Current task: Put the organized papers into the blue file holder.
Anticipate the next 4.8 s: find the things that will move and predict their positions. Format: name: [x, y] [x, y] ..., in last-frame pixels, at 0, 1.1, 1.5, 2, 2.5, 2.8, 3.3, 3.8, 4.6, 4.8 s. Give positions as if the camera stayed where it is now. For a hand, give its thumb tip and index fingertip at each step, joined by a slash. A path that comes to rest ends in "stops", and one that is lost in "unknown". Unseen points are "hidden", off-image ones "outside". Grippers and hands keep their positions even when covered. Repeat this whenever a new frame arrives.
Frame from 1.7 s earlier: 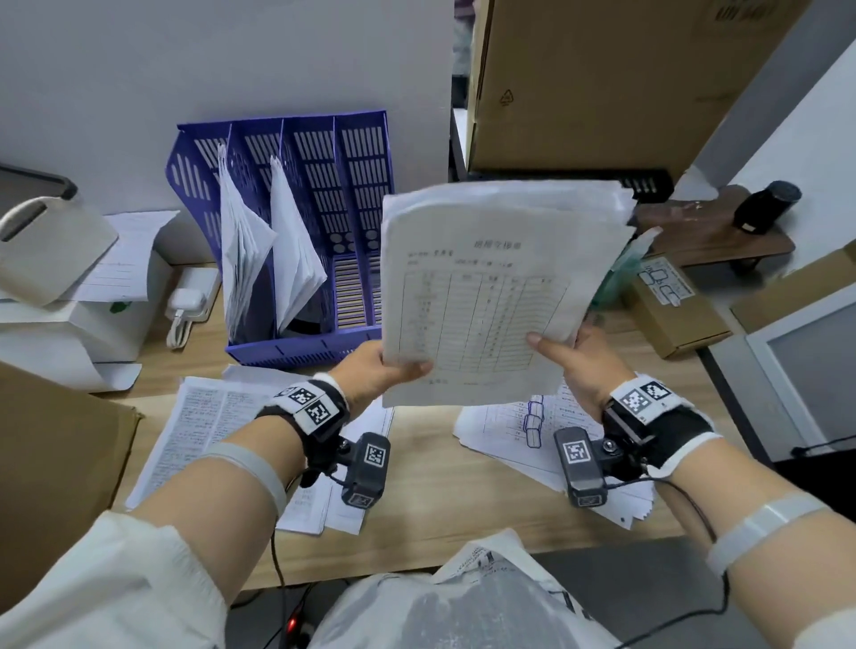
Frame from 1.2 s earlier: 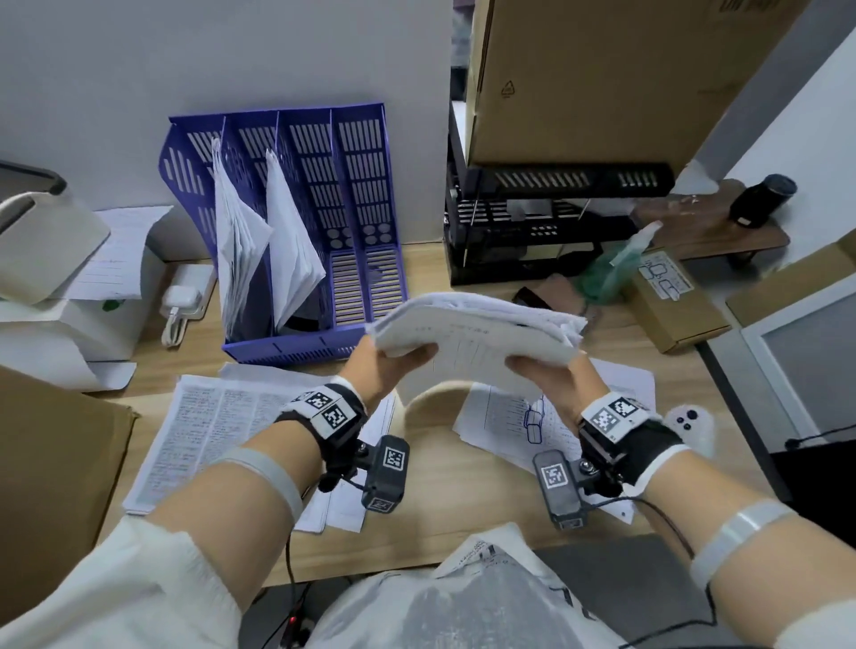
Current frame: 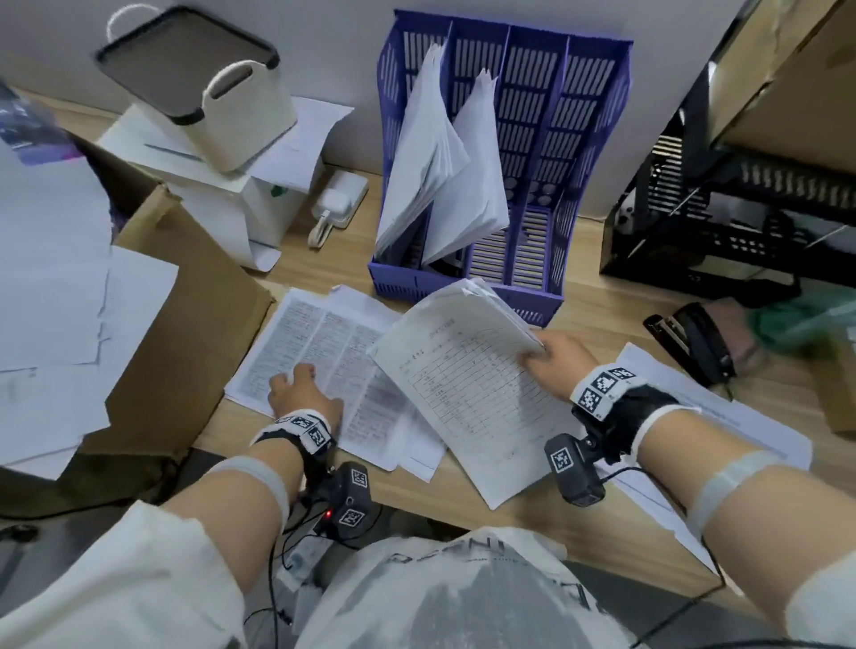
paper stack with table form on top: [475, 385] [447, 352] [523, 278] [597, 334] [626, 352] [634, 362] [598, 378] [638, 236] [567, 166] [566, 133]
paper stack with dense text columns: [328, 372] [327, 356] [339, 346] stops
loose white sheets: [408, 435] [370, 267] [438, 143] [630, 199] [690, 304] [726, 312] hidden hidden hidden hidden
left hand: [338, 404]/[314, 374] [304, 406]/[295, 374] [454, 353]/[428, 307] [549, 305]/[553, 283] [579, 324]/[580, 312] [591, 341]/[586, 327] [548, 366]/[537, 373] [547, 290]/[588, 243] [498, 273]/[492, 211] [540, 265]/[510, 216]
right hand: [525, 360]/[517, 364] [483, 320]/[481, 323] [583, 287]/[583, 279] [647, 368]/[659, 359] [680, 382]/[681, 372] [684, 392]/[697, 377] [643, 393]/[649, 383] [552, 256]/[553, 275] [596, 182]/[579, 159] [581, 151]/[572, 136]

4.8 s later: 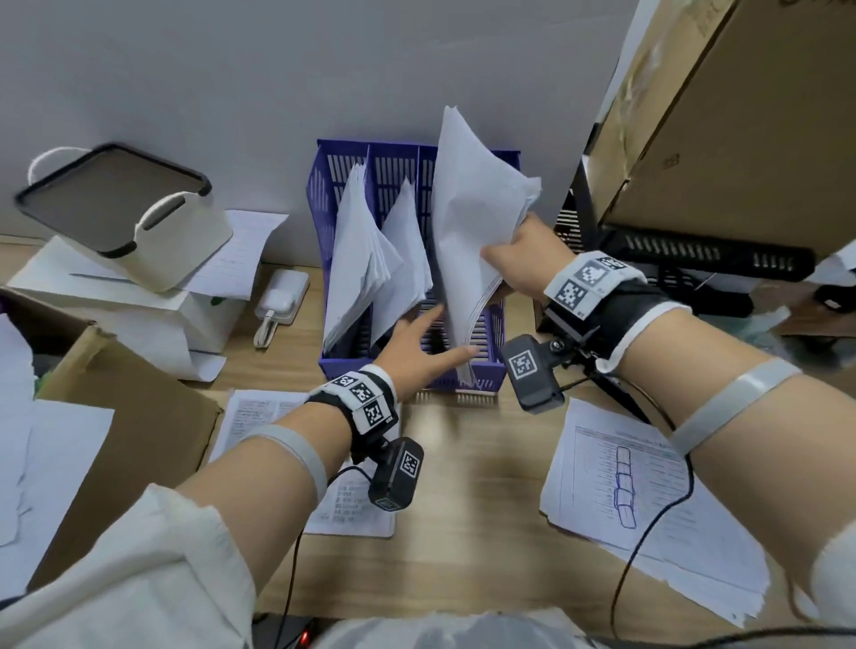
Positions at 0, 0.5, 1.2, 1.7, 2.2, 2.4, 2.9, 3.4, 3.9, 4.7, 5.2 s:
paper stack with table form on top: [475, 234] [464, 220] [436, 265] stops
paper stack with dense text columns: [301, 458] [301, 458] [312, 459] [308, 466] [431, 462] [532, 480] [675, 513] [656, 499] [591, 506] [572, 504] [585, 475]
paper pile with blue pen marks: [649, 502] [649, 502] [649, 502] [649, 502] [649, 502] [649, 502] [649, 502] [649, 502] [632, 460] hidden hidden
left hand: [475, 347]/[442, 302] [443, 329]/[433, 306] [292, 421]/[295, 409] [237, 498]/[209, 485] [360, 482]/[342, 481] [453, 471]/[430, 458] [575, 479]/[568, 456] [564, 462]/[536, 433] [498, 448]/[471, 426] [512, 495]/[481, 461] [528, 485]/[488, 457]
right hand: [490, 250]/[481, 236] [471, 253]/[470, 247] [397, 438]/[405, 444] [369, 481]/[394, 488] [507, 509]/[497, 480] [609, 542]/[600, 518] [752, 563]/[739, 545] [717, 551]/[734, 546] [680, 512]/[680, 509] [599, 505]/[598, 485] [641, 486]/[620, 467]

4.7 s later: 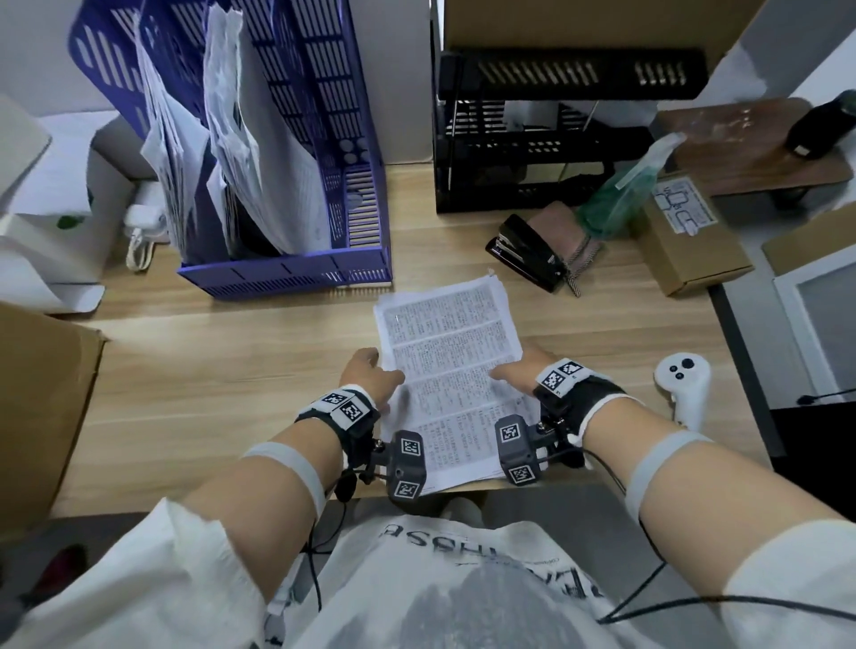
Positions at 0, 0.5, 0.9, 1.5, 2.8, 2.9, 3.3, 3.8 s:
paper stack with dense text columns: [451, 375] [445, 340] [474, 274] [482, 275] [321, 57] [322, 54] [349, 47] [320, 110]
left hand: [398, 376]/[374, 350] [408, 364]/[376, 345] [428, 293]/[421, 274] [443, 299]/[434, 294] [356, 223]/[320, 158] [359, 221]/[334, 162] [371, 225]/[338, 162] [348, 222]/[337, 193]
right hand: [485, 373]/[499, 358] [513, 347]/[495, 332] [529, 292]/[526, 279] [523, 281]/[520, 267] [319, 94]/[328, 71] [317, 98]/[315, 72] [347, 106]/[350, 93] [324, 150]/[314, 114]

